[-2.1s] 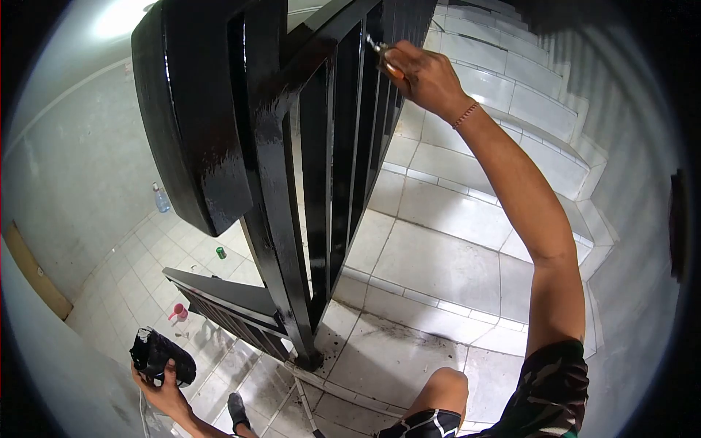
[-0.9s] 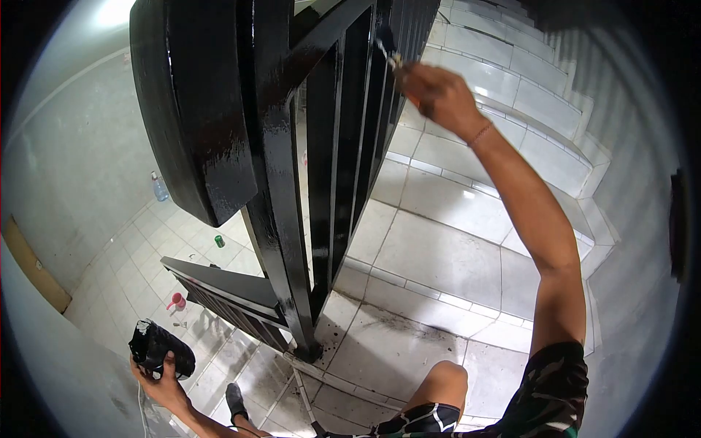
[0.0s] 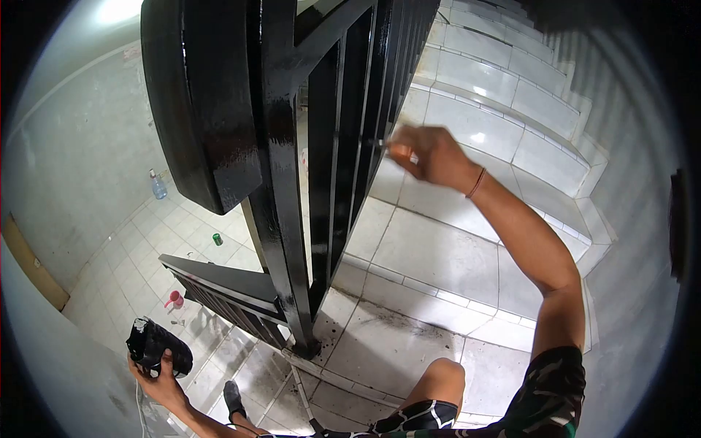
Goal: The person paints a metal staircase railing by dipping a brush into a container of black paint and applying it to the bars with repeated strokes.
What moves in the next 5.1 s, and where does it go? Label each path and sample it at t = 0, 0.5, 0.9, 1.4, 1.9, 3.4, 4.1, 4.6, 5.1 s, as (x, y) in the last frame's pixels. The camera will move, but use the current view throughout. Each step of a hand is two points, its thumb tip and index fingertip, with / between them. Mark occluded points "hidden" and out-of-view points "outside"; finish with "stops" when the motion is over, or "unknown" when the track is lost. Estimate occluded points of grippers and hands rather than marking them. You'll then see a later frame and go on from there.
paintbrush with orange handle: (389, 146) (388, 44) (394, 50) (455, 70) (411, 132) (407, 159) (381, 229) (382, 226) (416, 217)
container of black paint: (160, 348) (162, 348) (159, 351) (154, 351) (139, 355) (142, 350) (149, 349) stops
left hand: (164, 352)/(133, 348) (163, 352)/(136, 347) (163, 354)/(131, 349) (158, 354)/(127, 349) (142, 356)/(110, 349) (144, 352)/(114, 344) (152, 353)/(127, 347) (151, 353)/(131, 350) (155, 352)/(128, 345)
right hand: (396, 149)/(397, 145) (399, 73)/(394, 59) (399, 69)/(389, 50) (473, 75)/(461, 70) (422, 148)/(425, 133) (410, 181)/(409, 167) (379, 240)/(380, 229) (384, 236)/(383, 225) (427, 218)/(423, 212)

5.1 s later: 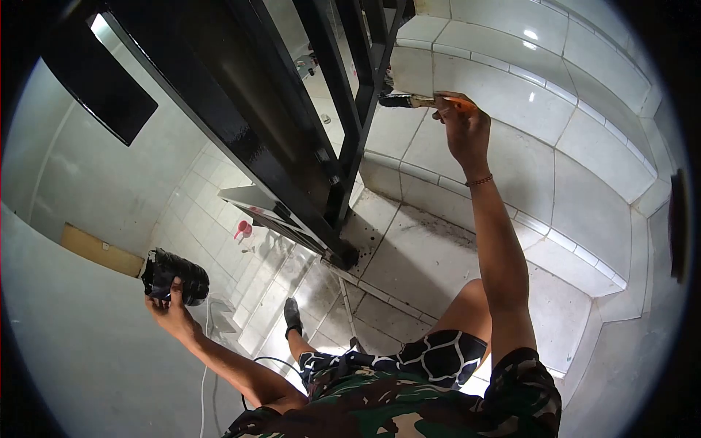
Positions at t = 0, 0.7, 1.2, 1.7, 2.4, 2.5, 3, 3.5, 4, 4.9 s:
paintbrush with orange handle: (426, 101) (370, 86) (367, 84) (371, 83) (364, 78) (368, 77) (356, 61) outside (443, 90) (421, 161)
container of black paint: (175, 278) (183, 282) (189, 284) (195, 278) (198, 275) (199, 274) (201, 275) (250, 281) (357, 251) (396, 193)
left hand: (175, 281)/(156, 280) (182, 285)/(167, 285) (187, 287)/(171, 286) (192, 281)/(179, 281) (197, 277)/(183, 277) (198, 276)/(182, 276) (205, 280)/(183, 273) (262, 305)/(231, 258) (370, 276)/(334, 223) (411, 224)/(354, 161)
right hand: (440, 101)/(436, 95) (371, 90)/(372, 80) (368, 91)/(368, 80) (378, 94)/(373, 83) (368, 82)/(370, 72) (370, 81)/(372, 73) (361, 64)/(362, 54) outside (455, 92)/(452, 76) (427, 180)/(420, 161)

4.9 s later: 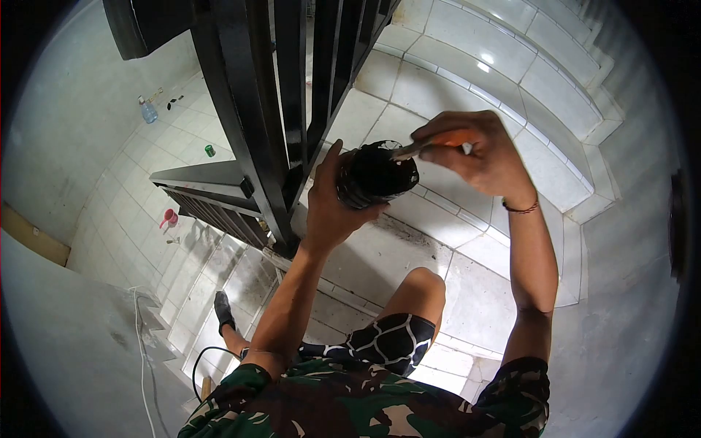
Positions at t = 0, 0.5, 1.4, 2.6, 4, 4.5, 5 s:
paintbrush with orange handle: (422, 146) (485, 104) (447, 122) outside outside outside outside
container of black paint: (376, 175) (381, 162) (367, 144) (363, 136) (285, 222) (277, 221) (273, 223)
left hand: (385, 205)/(340, 142) (391, 190)/(345, 129) (382, 171)/(331, 122) (382, 168)/(319, 115) (315, 255)/(239, 198) (308, 256)/(228, 199) (303, 256)/(224, 201)
right hand: (425, 161)/(420, 146) (526, 94)/(507, 88) (481, 127)/(473, 135) outside outside outside outside

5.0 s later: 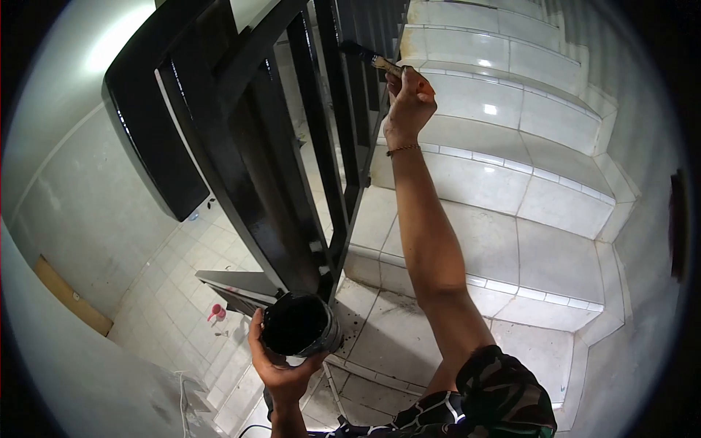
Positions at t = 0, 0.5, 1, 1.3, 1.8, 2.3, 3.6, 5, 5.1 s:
paintbrush with orange handle: (384, 66) (399, 89) (387, 168) (391, 140) (387, 116) (379, 140) (363, 70) (344, 120) (347, 139)
container of black paint: (300, 327) (298, 327) (297, 326) (291, 326) (286, 329) (283, 331) (289, 326) stops
left hand: (327, 352)/(259, 311) (325, 353)/(260, 311) (320, 352)/(255, 311) (313, 354)/(248, 313) (309, 357)/(245, 316) (306, 356)/(243, 317) (312, 350)/(258, 314) stops
right hand: (405, 66)/(402, 67) (422, 93)/(415, 92) (393, 171)/(395, 177) (404, 133)/(402, 146) (407, 110)/(403, 127) (394, 143)/(396, 145) (370, 74)/(366, 68) (342, 125)/(347, 115) (344, 140)/(349, 131)

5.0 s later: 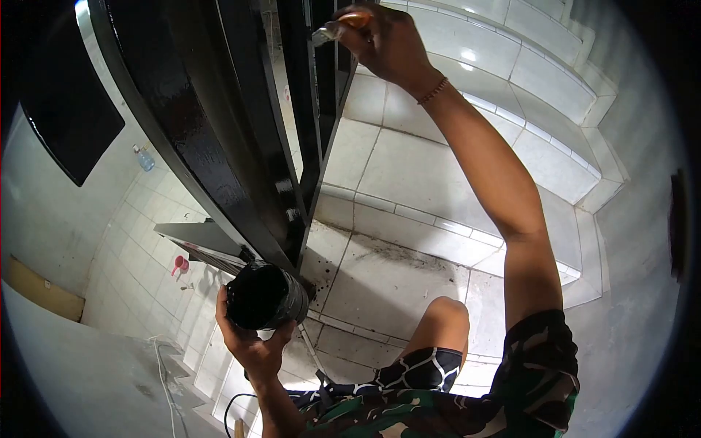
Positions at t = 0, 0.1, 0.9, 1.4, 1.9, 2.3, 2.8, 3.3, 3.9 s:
paintbrush with orange handle: (333, 30) (334, 54) (339, 124) (369, 11) (373, 99) (399, 86) (375, 92) (374, 58) outside
container of black paint: (265, 297) (264, 297) (262, 302) (267, 300) (271, 303) (276, 304) stops
left hand: (294, 322)/(224, 288) (294, 322)/(223, 288) (294, 328)/(223, 290) (299, 327)/(223, 291) (302, 329)/(225, 291) (306, 329)/(229, 292) (306, 331)/(230, 293) (308, 329)/(232, 291) (304, 326)/(232, 287)
right hand: (330, 36)/(337, 25) (331, 54)/(336, 45) (346, 137)/(345, 126) (387, 32)/(388, 24) (380, 107)/(379, 95) (411, 94)/(410, 87) (398, 82)/(394, 90) (403, 52)/(397, 67) outside

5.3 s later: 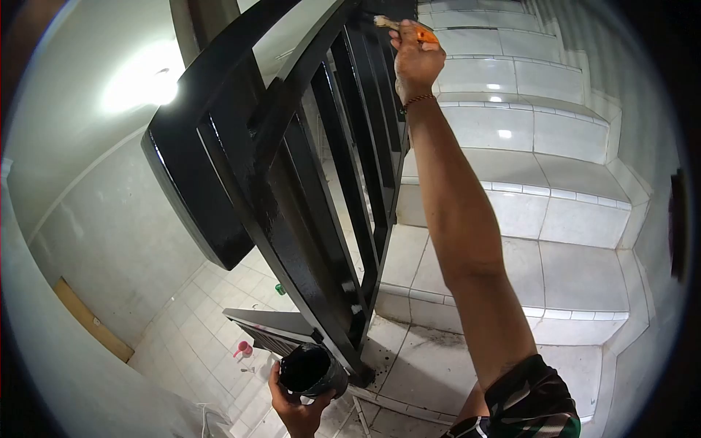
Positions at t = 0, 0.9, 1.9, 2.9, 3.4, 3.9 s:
paintbrush with orange handle: (393, 26) (349, 82) (368, 53) (311, 11) (299, 18) (287, 25)
container of black paint: (312, 373) (311, 371) (307, 380) (296, 371) stops
left hand: (334, 391)/(279, 363) (333, 390)/(277, 361) (332, 399)/(274, 370) (316, 389)/(271, 365) stops
right hand: (402, 23)/(403, 23) (364, 77)/(364, 66) (387, 42)/(381, 46) (318, 10)/(321, 4) (303, 14)/(304, 5) (284, 3)/outside

